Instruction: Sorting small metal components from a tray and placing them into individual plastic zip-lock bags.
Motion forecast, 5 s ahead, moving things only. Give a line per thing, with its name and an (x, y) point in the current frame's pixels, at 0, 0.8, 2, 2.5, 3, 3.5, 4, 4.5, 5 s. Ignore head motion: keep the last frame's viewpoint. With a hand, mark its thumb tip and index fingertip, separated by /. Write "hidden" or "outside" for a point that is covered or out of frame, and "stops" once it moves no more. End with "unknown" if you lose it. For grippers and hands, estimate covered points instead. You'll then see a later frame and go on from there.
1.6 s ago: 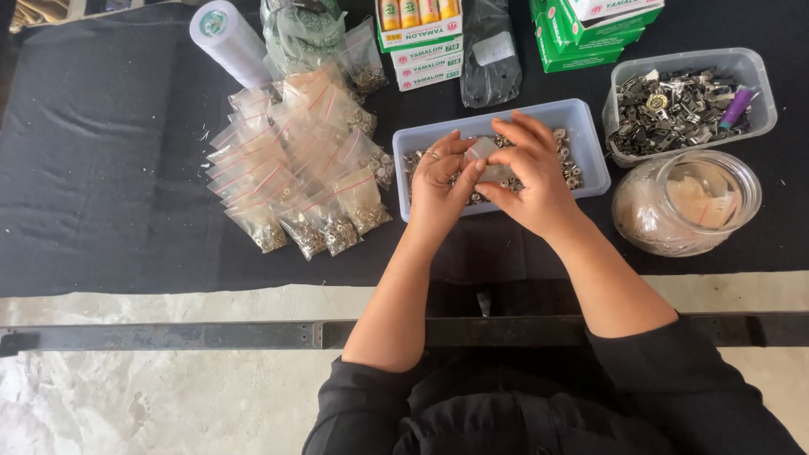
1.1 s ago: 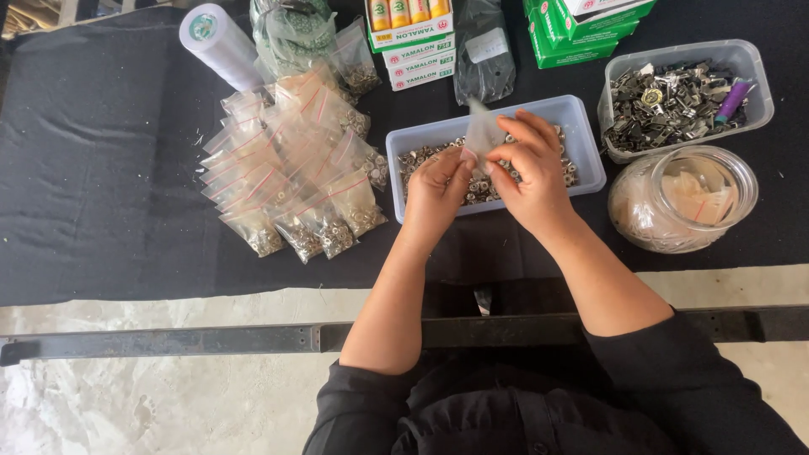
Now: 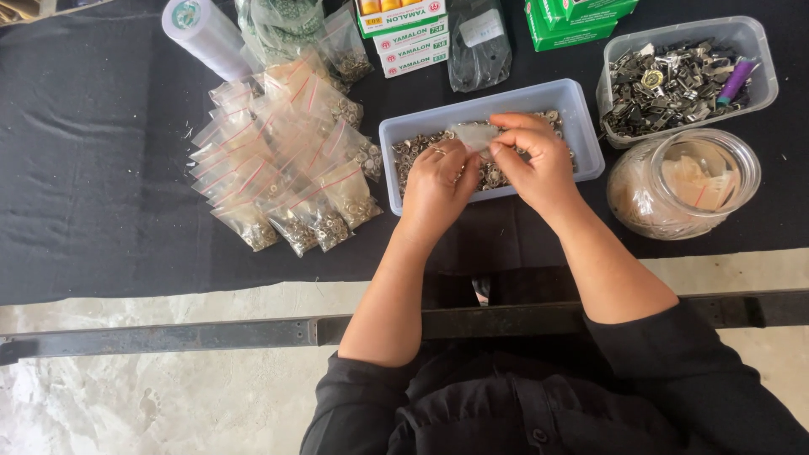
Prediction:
small clear zip-lock bag: (474, 136) (474, 147) (482, 158) (472, 183) (468, 151) (464, 111) (479, 154) (477, 173) (449, 141)
left hand: (480, 155)/(464, 173) (493, 165)/(457, 108) (491, 175)/(479, 130) (501, 202)/(491, 149) (498, 178)/(495, 141) (500, 170)/(436, 114) (497, 181)/(489, 125) (502, 191)/(489, 148) (470, 153)/(449, 129)
right hand: (493, 146)/(493, 152) (499, 141)/(497, 147) (503, 147)/(504, 142) (491, 193)/(481, 186) (470, 211)/(484, 193) (547, 159)/(471, 127) (516, 194)/(511, 191) (477, 182)/(495, 193) (536, 115)/(528, 113)

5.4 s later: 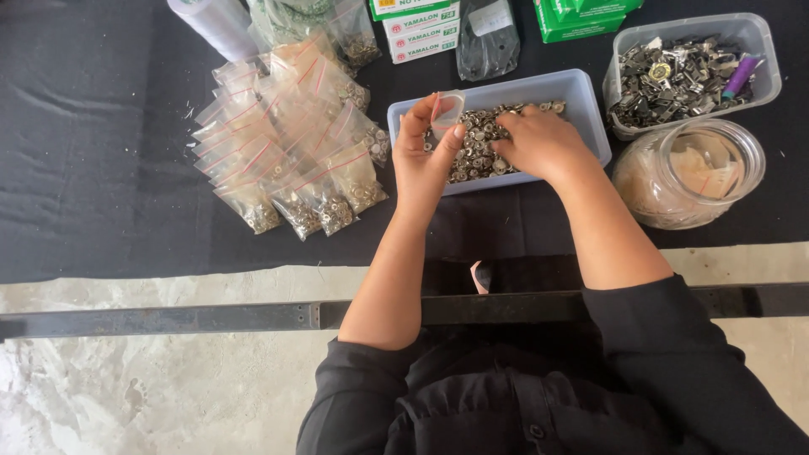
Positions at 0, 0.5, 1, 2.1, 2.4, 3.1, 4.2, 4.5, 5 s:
small clear zip-lock bag: (446, 116) (444, 116) (450, 126) (468, 133) stops
handful of silver snap fasteners: hidden hidden (512, 127) (503, 115) stops
left hand: (461, 129)/(440, 103) (463, 127)/(438, 98) (476, 134)/(446, 101) (480, 144)/(462, 115) stops
right hand: (496, 141)/(502, 124) (477, 177)/(474, 153) (508, 145)/(498, 141) (498, 122)/(499, 102) (496, 122)/(495, 107) (493, 126)/(486, 108) stops

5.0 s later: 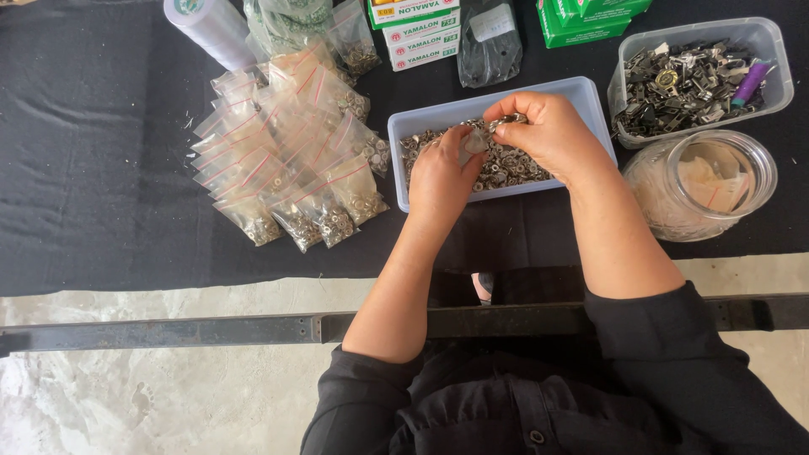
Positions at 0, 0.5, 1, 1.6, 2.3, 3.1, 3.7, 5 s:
handful of silver snap fasteners: (506, 123) (503, 125) (503, 124) (501, 128) (499, 128) (494, 129) (504, 123) (490, 133)
right hand: (500, 133)/(488, 116) (497, 132)/(479, 118) (500, 135)/(482, 121) (495, 135)/(479, 123) (498, 131)/(481, 122) (503, 128)/(483, 119) (509, 125)/(488, 118) (489, 138)/(480, 131)

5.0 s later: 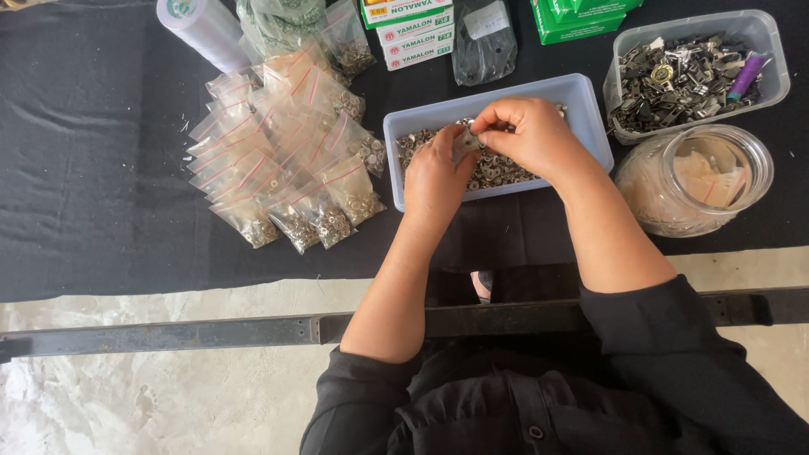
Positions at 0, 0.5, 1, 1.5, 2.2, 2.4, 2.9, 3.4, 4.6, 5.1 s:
small clear zip-lock bag: (465, 144) (465, 145) (466, 144) (445, 136) (458, 138) (468, 143) (476, 135) (477, 134) (364, 65) (355, 94)
left hand: (477, 154)/(459, 129) (477, 153)/(459, 129) (476, 153)/(459, 130) (434, 134)/(431, 106) (436, 145)/(441, 100) (474, 160)/(481, 145) (477, 165)/(488, 153) (464, 152)/(486, 146) (360, 71)/(364, 66) (325, 101)/(326, 110)
right hand: (482, 137)/(473, 129) (485, 141)/(476, 132) (488, 137)/(479, 131) (503, 137)/(491, 133) (459, 142)/(463, 132) (483, 109)/(476, 104) (492, 97)/(493, 108) (495, 97)/(493, 103) (542, 238)/(534, 230) (539, 240)/(530, 234)

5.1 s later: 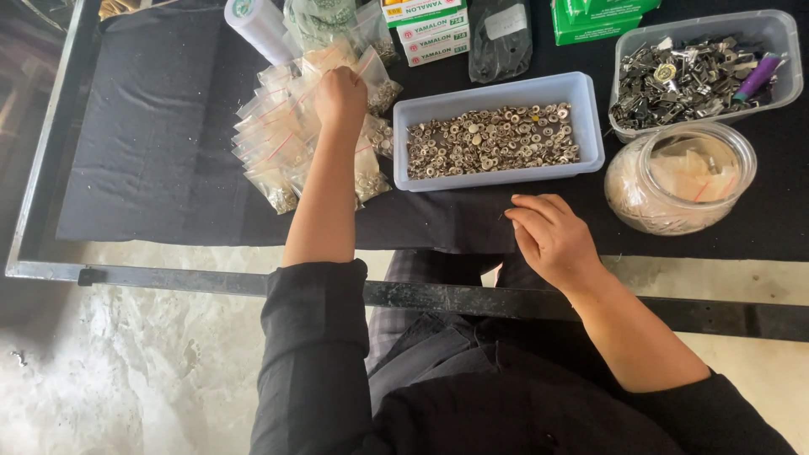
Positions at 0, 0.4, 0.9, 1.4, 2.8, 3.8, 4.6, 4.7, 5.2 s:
small clear zip-lock bag: hidden hidden hidden hidden (502, 122) (479, 121) (486, 127) (489, 129) (479, 151)
left hand: (350, 87)/(349, 94) (424, 70)/(412, 32) (455, 118)/(448, 89) (455, 132)/(445, 103) (499, 142)/(502, 139) (481, 130)/(481, 124) (489, 142)/(490, 115) (491, 145)/(494, 116) (490, 163)/(500, 130)
right hand: (516, 217)/(508, 212) (521, 214)/(518, 208) (740, 154)/(709, 158) (698, 165)/(698, 177) (534, 95)/(535, 80) (511, 114)/(512, 101) (485, 133)/(484, 133) (488, 137)/(485, 133) (480, 155)/(499, 177)

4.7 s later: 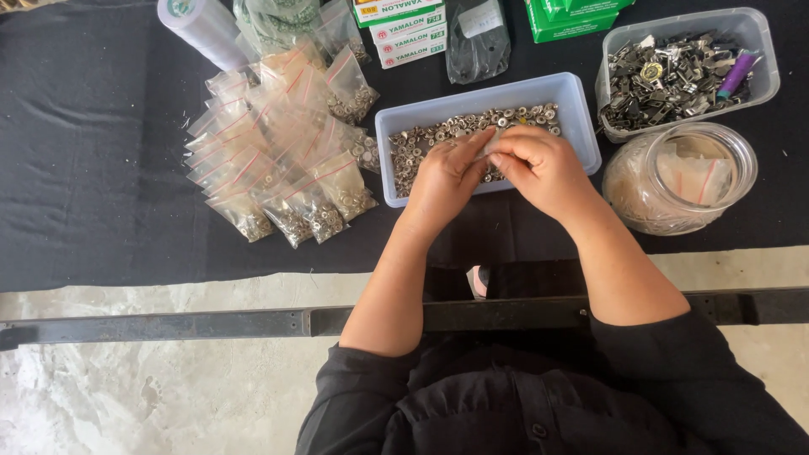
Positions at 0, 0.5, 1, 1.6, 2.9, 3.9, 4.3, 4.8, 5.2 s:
small clear zip-lock bag: (490, 144) (486, 170) (474, 173) (396, 133) (459, 143) (454, 139) stops
handful of silver snap fasteners: hidden hidden hidden hidden (505, 140) (488, 112) (491, 110) (485, 112) (480, 115)
left hand: (491, 160)/(493, 130) (500, 183)/(506, 146) (492, 197)/(499, 152) (381, 131)/(392, 97) (477, 156)/(468, 120) (472, 145)/(471, 123) stops
right hand: (492, 153)/(488, 150) (492, 177)/(505, 194) (510, 162)/(475, 188) (452, 185)/(429, 162) (503, 136)/(501, 130) (484, 127)/(474, 111) (486, 125)/(474, 109) (483, 120)/(469, 110) (480, 124)/(466, 112)

